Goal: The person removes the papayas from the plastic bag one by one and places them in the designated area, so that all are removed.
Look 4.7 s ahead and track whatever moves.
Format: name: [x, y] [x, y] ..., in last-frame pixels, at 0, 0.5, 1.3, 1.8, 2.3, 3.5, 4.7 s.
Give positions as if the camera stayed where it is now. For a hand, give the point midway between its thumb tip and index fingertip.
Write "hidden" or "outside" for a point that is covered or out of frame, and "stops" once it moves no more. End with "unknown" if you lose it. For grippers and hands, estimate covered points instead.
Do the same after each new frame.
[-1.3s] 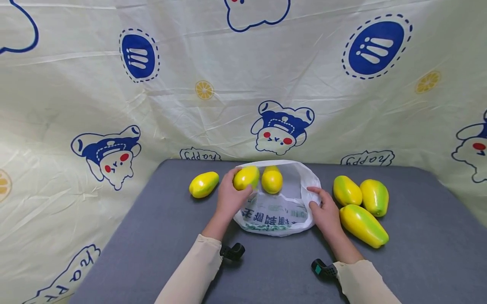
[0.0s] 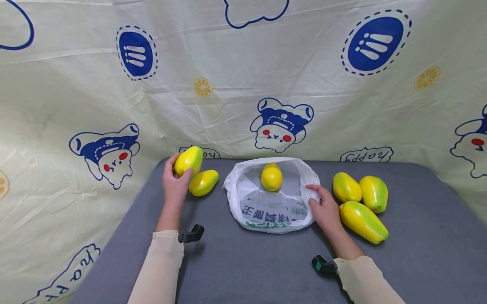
yellow-green papaya: [189, 161] [179, 171] [187, 180] stops
left hand: [195, 161] [186, 169] [194, 178] [196, 179] [196, 177] [217, 164] [272, 168]

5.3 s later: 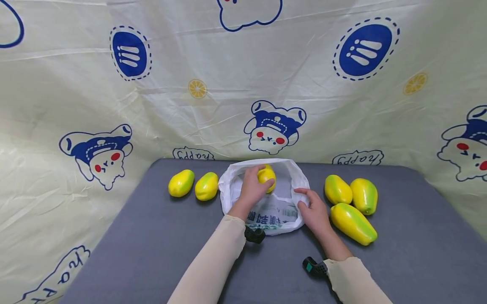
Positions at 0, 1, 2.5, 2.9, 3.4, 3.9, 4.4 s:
yellow papaya: [266, 178] [268, 177] [238, 187] [218, 195] [199, 200] [185, 202] [184, 204]
left hand: [277, 172] [279, 177] [250, 190] [231, 197] [210, 200] [195, 201] [195, 203]

